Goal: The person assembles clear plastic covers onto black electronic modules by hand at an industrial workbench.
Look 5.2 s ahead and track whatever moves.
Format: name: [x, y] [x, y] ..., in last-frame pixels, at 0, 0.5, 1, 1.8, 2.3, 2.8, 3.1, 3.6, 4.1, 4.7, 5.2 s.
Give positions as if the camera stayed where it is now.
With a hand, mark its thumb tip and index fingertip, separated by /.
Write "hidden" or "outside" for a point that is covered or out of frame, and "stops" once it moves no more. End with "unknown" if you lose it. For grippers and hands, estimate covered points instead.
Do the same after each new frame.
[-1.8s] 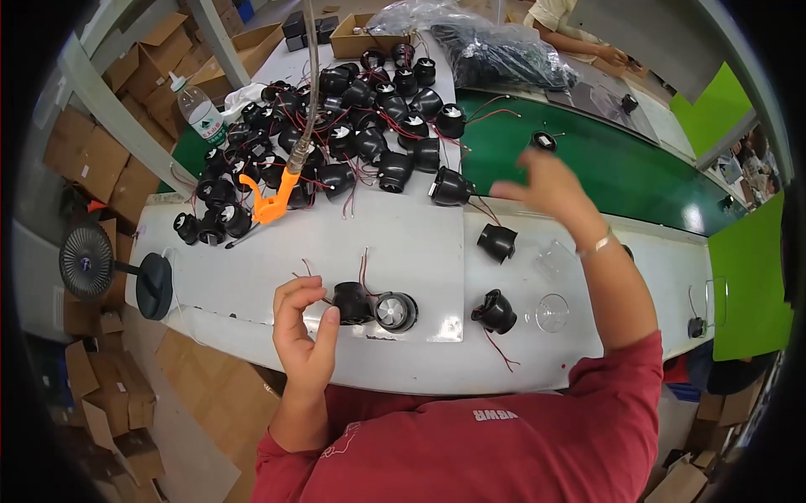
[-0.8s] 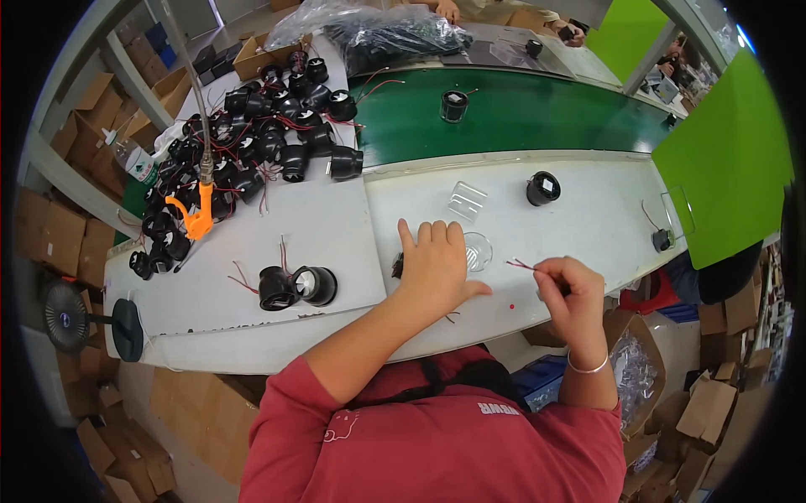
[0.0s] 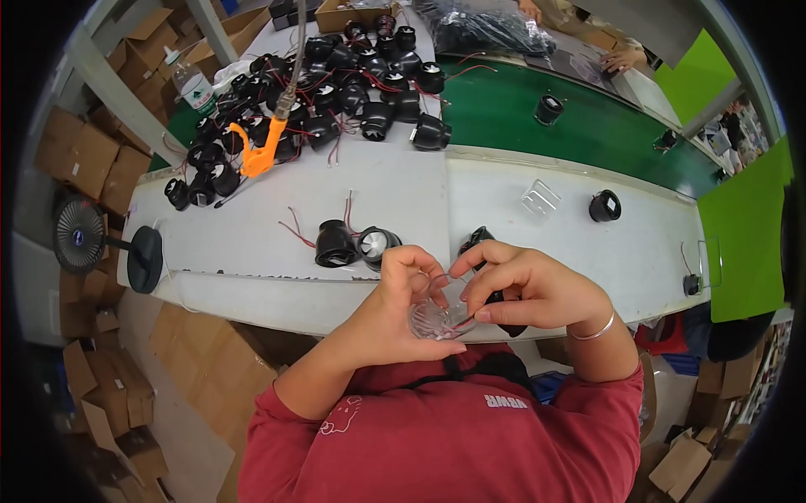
black module with red wires: [506, 314] [455, 322] [435, 306] [374, 319] [403, 273] [407, 258] [431, 223] [510, 103] [550, 110] stops
clear plastic cover: [440, 309] [415, 311] [390, 300] [388, 322] [416, 284] [418, 272] [436, 256] [507, 115] [551, 115] stops
black module with red wires: [477, 244] [477, 244] [477, 244] [477, 244] [477, 244] [477, 244] [477, 244] [477, 244] [527, 247] [585, 290] [601, 288]
clear plastic cover: [542, 199] [542, 199] [542, 199] [542, 199] [542, 199] [542, 199] [542, 199] [542, 199] [542, 199] [542, 199] [537, 248]
left hand: [458, 349]/[432, 258] [434, 325]/[431, 258] [366, 290]/[403, 258] [375, 384]/[403, 276] [382, 267]/[394, 253] [405, 246]/[436, 237] [379, 231]/[407, 236] [368, 252]/[344, 220] [495, 282]/[484, 229] [553, 266]/[553, 252] [541, 232]/[548, 224]
right hand: [484, 317]/[475, 316] [437, 319]/[432, 313] [430, 348]/[427, 268] [426, 321]/[391, 251] [437, 274]/[417, 232] [425, 334]/[441, 233] [426, 300]/[442, 205] [501, 122]/[528, 89] [503, 280]/[523, 208] [569, 281]/[575, 278] [589, 255]/[591, 251]

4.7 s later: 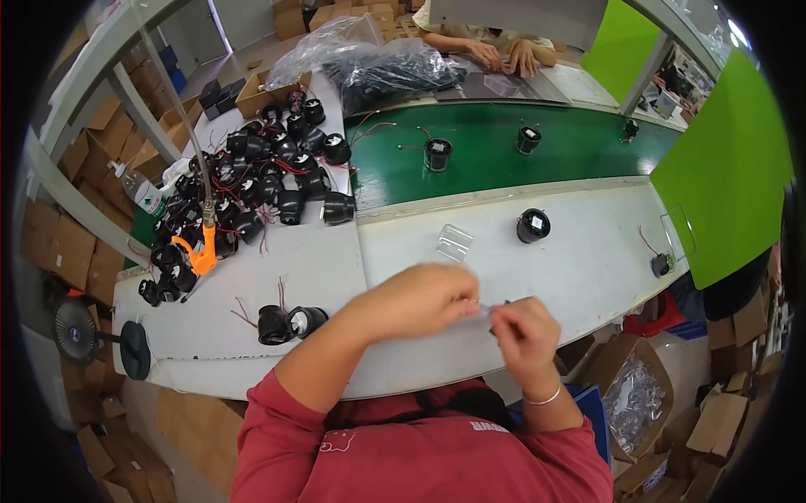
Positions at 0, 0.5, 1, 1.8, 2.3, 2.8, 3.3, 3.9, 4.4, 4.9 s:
black module with red wires: [506, 324] [521, 320] [416, 355] [354, 394] [336, 365] [321, 380] [351, 344] [358, 342] [368, 374] [358, 384]
clear plastic cover: [455, 243] [443, 298] [372, 339] [286, 364] [301, 372] [308, 381] [342, 351] [345, 350] [356, 380] [344, 390]
left hand: [470, 308]/[468, 294] [438, 283]/[457, 268] [352, 306]/[368, 292] [261, 364]/[292, 340] [256, 393]/[308, 324] [272, 375]/[327, 340] [376, 360]/[348, 312] [392, 371]/[313, 303] [406, 374]/[344, 364] [402, 397]/[328, 374]
right hand: [495, 316]/[498, 313] [507, 287]/[507, 283] [393, 356]/[384, 353] [376, 399]/[337, 370] [369, 376]/[332, 307] [343, 381]/[306, 342] [359, 311]/[336, 271] [397, 393]/[361, 286] [391, 374]/[339, 333] [381, 391]/[336, 351]

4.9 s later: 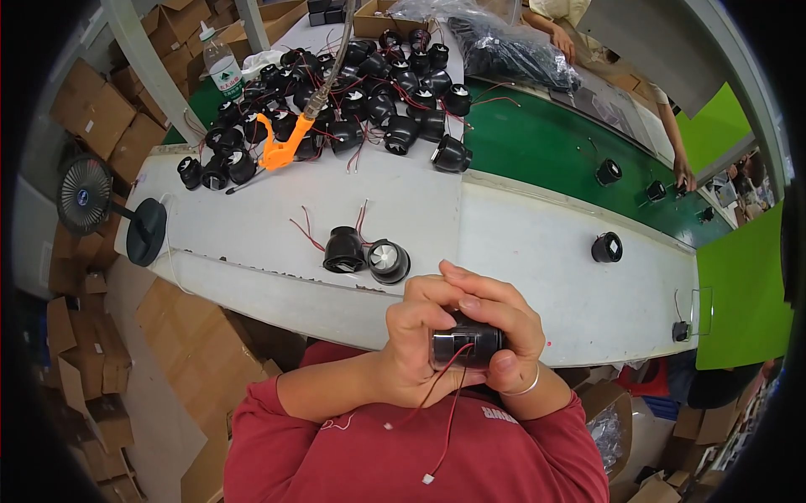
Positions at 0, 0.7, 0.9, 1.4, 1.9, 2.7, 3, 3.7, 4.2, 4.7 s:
black module with red wires: [469, 343] [463, 320] [458, 308] [440, 311] [428, 340] [440, 331] [440, 341] [332, 374] [324, 366] [345, 362]
clear plastic cover: [455, 346] [453, 323] [446, 312] [440, 318] [426, 346] [431, 337] [433, 348] [331, 376] [324, 362] [345, 362]
left hand: [489, 367]/[450, 324] [491, 354]/[444, 299] [479, 350]/[426, 281] [429, 309]/[418, 265] [419, 321]/[429, 304] [455, 359]/[423, 315] [457, 367]/[421, 335] [329, 370]/[314, 366] [297, 335]/[320, 344] [317, 349]/[336, 361]
right hand: [501, 355]/[460, 302] [537, 338]/[472, 246] [529, 336]/[479, 250] [436, 339]/[462, 275] [414, 354]/[445, 311] [473, 354]/[427, 278] [473, 354]/[422, 297] [331, 399]/[332, 375] [315, 370]/[318, 362] [345, 334]/[338, 356]

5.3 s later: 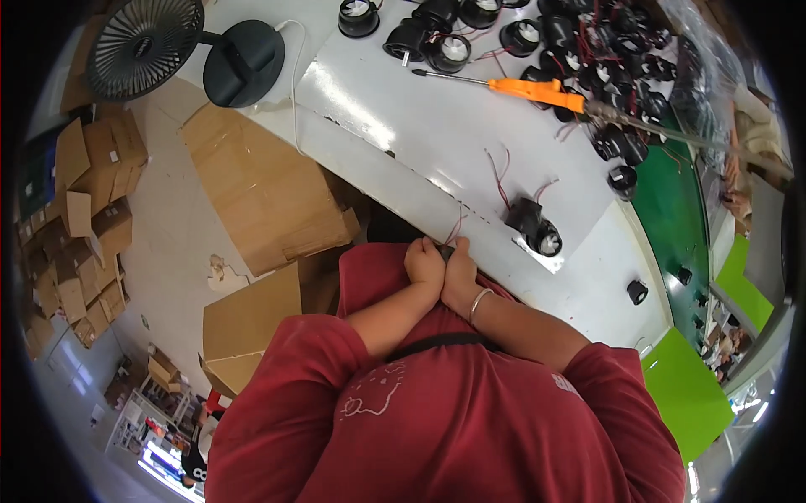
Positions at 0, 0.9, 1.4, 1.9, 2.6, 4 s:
black module with red wires: [445, 254] [448, 258] [446, 277] [587, 394] [611, 384] [633, 338]
clear plastic cover: [445, 254] [448, 258] [446, 285] [574, 405] [602, 393] [631, 338]
left hand: [425, 235]/[428, 243] [425, 239]/[428, 245] [436, 283]/[426, 258] [571, 394]/[590, 411] [593, 402]/[626, 371] [419, 272]/[422, 260]
right hand: [460, 235]/[440, 245] [469, 243]/[450, 260] [479, 260]/[449, 238] [641, 393]/[602, 336] [651, 380]/[615, 328] [632, 329]/[636, 337]

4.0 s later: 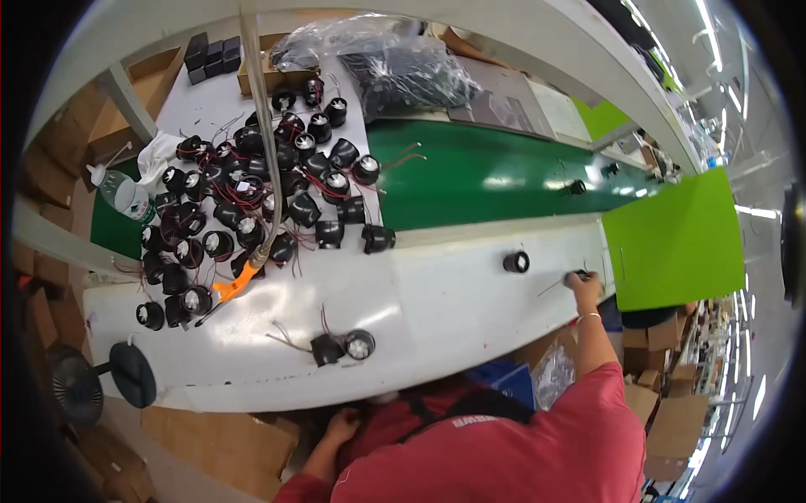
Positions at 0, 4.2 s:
left hand: [361, 418]/[358, 408] [380, 482]/[361, 487]

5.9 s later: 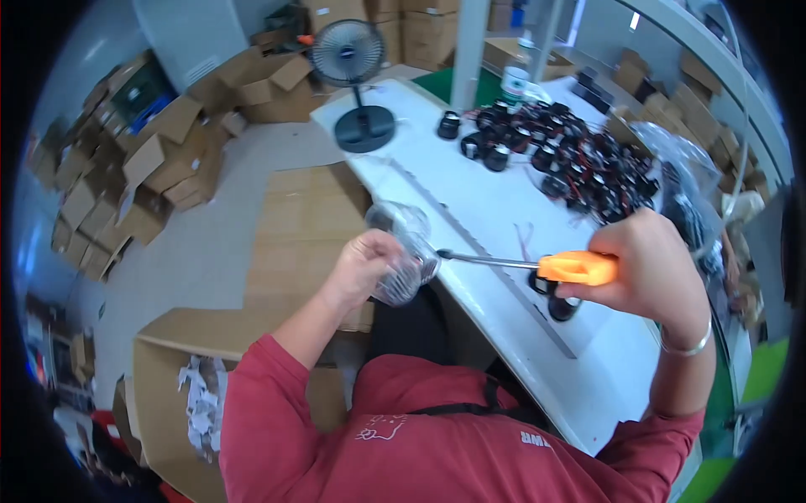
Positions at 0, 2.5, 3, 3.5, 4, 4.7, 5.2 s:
bunch of clear plastic covers: [402, 251] hidden hidden [625, 357] stops
bunch of clear plastic covers: hidden hidden [309, 413] [214, 363] [420, 255] [480, 234] [563, 276]
orange air blow gun: [578, 269] hidden hidden hidden [611, 295] [666, 332] [672, 292]
left hand: [393, 263]/[395, 250] [292, 426]/[293, 402] [317, 432]/[326, 426] [222, 383]/[229, 376] [402, 261]/[417, 257] [472, 247]/[480, 244] [550, 285]/[560, 283]

